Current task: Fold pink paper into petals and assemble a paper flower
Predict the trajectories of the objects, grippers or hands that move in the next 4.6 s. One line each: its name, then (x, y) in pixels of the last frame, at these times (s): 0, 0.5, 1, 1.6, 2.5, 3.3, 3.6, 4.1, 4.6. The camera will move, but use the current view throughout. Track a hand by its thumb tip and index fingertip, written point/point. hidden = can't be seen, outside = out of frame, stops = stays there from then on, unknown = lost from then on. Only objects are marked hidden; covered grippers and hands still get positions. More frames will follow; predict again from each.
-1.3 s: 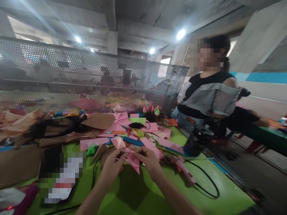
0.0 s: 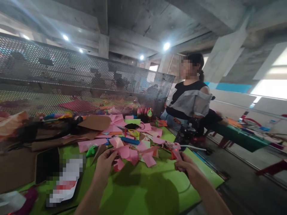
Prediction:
pink hot glue gun: (174, 149) (173, 149) (191, 149) (150, 142) (142, 139) (136, 144) stops
folded pink paper petal: (119, 164) (118, 162) (118, 162) (124, 158) (119, 158) stops
pink paper scrap: (132, 156) (147, 163) (152, 163) (130, 154) stops
left hand: (119, 151)/(117, 152) (142, 163)/(141, 161) (154, 159)/(150, 157) (130, 153)/(127, 157) (123, 149)/(119, 156) (122, 149)/(120, 157) stops
right hand: (175, 162)/(173, 157) (173, 160)/(171, 154) (186, 159)/(186, 152) (143, 152)/(144, 149) (138, 147)/(137, 150) (136, 152)/(132, 154) (135, 152)/(131, 153) stops

